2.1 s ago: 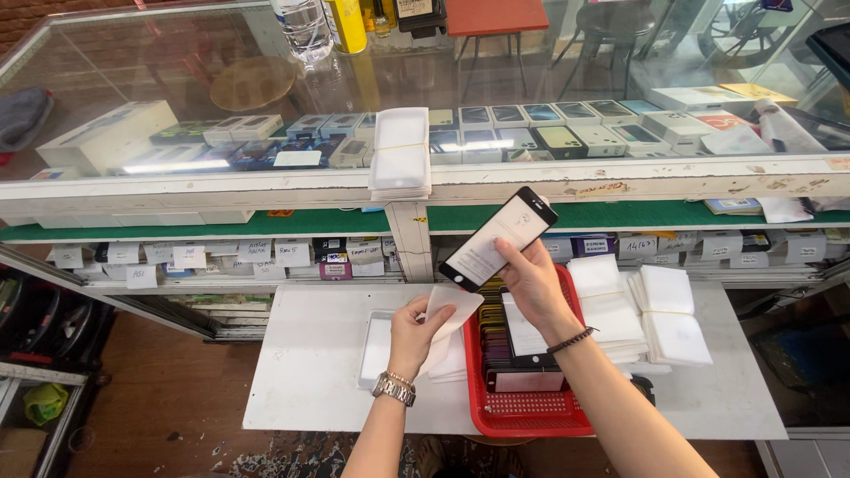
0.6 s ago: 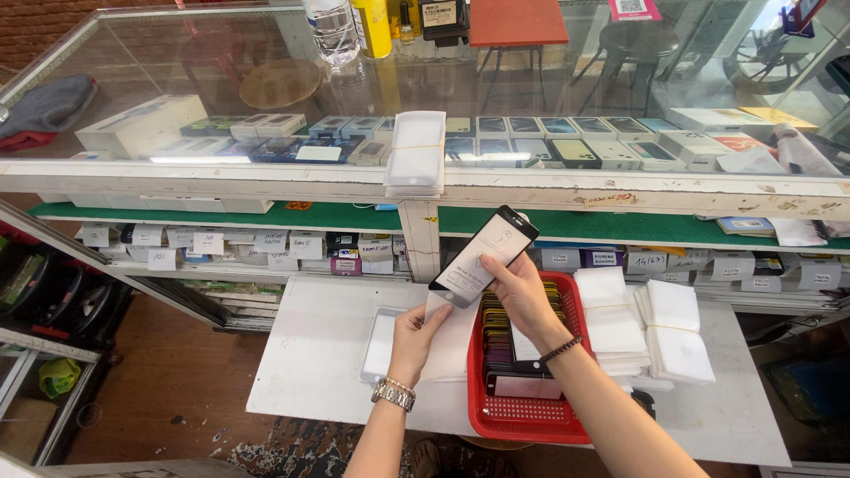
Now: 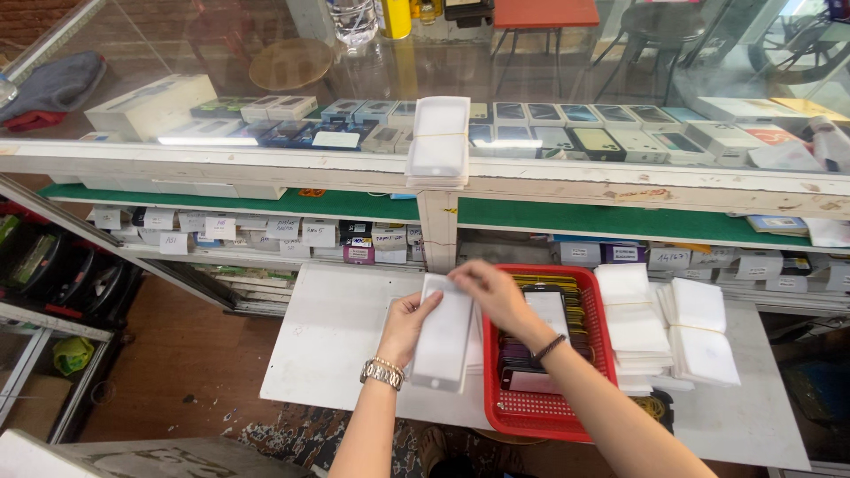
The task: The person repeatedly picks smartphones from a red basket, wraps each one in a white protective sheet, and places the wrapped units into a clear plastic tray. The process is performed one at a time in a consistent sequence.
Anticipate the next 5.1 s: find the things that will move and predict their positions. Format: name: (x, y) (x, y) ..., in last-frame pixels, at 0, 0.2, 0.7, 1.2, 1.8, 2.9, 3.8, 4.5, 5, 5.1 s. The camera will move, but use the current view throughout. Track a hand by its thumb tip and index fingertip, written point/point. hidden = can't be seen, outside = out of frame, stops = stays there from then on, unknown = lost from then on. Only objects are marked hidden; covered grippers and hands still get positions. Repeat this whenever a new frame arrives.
black-framed phone screen glass: (442, 335) (407, 326) (399, 334) (399, 334) (399, 334) (399, 334) hidden hidden hidden hidden
white protective sleeve: (442, 332) (407, 326) (399, 334) (399, 334) (399, 334) (399, 334) hidden hidden hidden hidden
black-framed phone screen glass: (547, 320) (547, 320) (544, 325) (559, 330) (550, 243) (514, 261) (437, 328) (399, 336) stops
white protective sleeve: (462, 338) (462, 338) (462, 338) (466, 335) (473, 320) (491, 348) (438, 325) (399, 336) stops
black-framed phone screen glass: hidden hidden hidden (545, 327) (545, 327) (545, 327) (545, 327) (555, 336) (566, 331) (569, 321)
left hand: (440, 295)/(448, 296) (412, 289)/(410, 296) (420, 299)/(404, 283) (455, 317)/(439, 303) (477, 292)/(477, 297) (484, 307)/(488, 315) (442, 279)/(446, 287) (449, 304)/(435, 286) (462, 313)/(455, 301) (465, 302)/(457, 295)
right hand: (459, 278)/(453, 268) (464, 282)/(464, 264) (536, 316)/(570, 305) (556, 328)/(585, 317) (551, 246)/(550, 233) (514, 259)/(509, 246) (460, 279)/(455, 267) (541, 333)/(582, 312) (562, 324)/(576, 324) (565, 312)/(571, 311)

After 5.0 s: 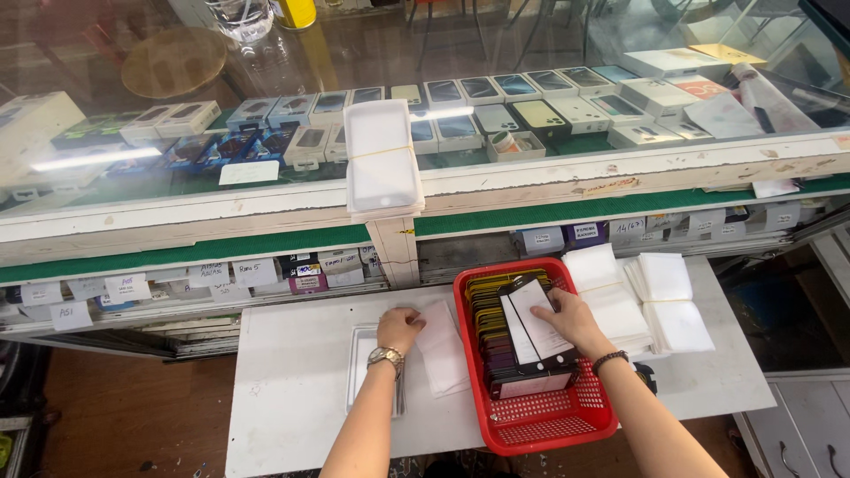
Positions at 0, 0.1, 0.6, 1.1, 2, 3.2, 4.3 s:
black-framed phone screen glass: (539, 319) (541, 310) (521, 237) (493, 250) (519, 233) (441, 296) (363, 375)
white protective sleeve: (442, 347) (437, 337) (464, 342) (464, 354) (468, 353) (432, 360) (363, 375)
black-framed phone screen glass: (519, 337) (519, 337) (519, 337) (519, 337) (519, 337) (519, 337) (536, 321)
left hand: (431, 320)/(421, 308) (433, 311)/(422, 303) (472, 313)/(442, 327) (472, 315)/(451, 315) (471, 310)/(450, 316) (427, 316)/(433, 310) (434, 329)/(406, 304)
right hand: (533, 311)/(546, 306) (535, 300)/(539, 296) (531, 230)/(528, 207) (506, 238)/(500, 220) (527, 223)/(524, 201) (452, 251)/(449, 227) (526, 315)/(550, 298)

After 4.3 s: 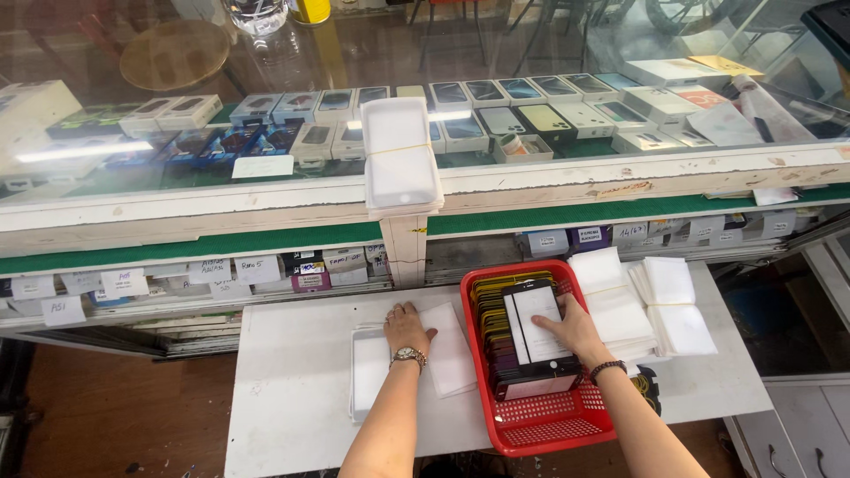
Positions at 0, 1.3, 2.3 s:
black-framed phone screen glass: (541, 323) (514, 242) (514, 265)
white protective sleeve: (449, 348) (448, 322) (459, 335)
left hand: (437, 329)/(409, 304) (456, 315)/(432, 317) (455, 316)/(454, 315)
right hand: (530, 317)/(553, 300) (514, 231)/(508, 203) (509, 247)/(500, 222)

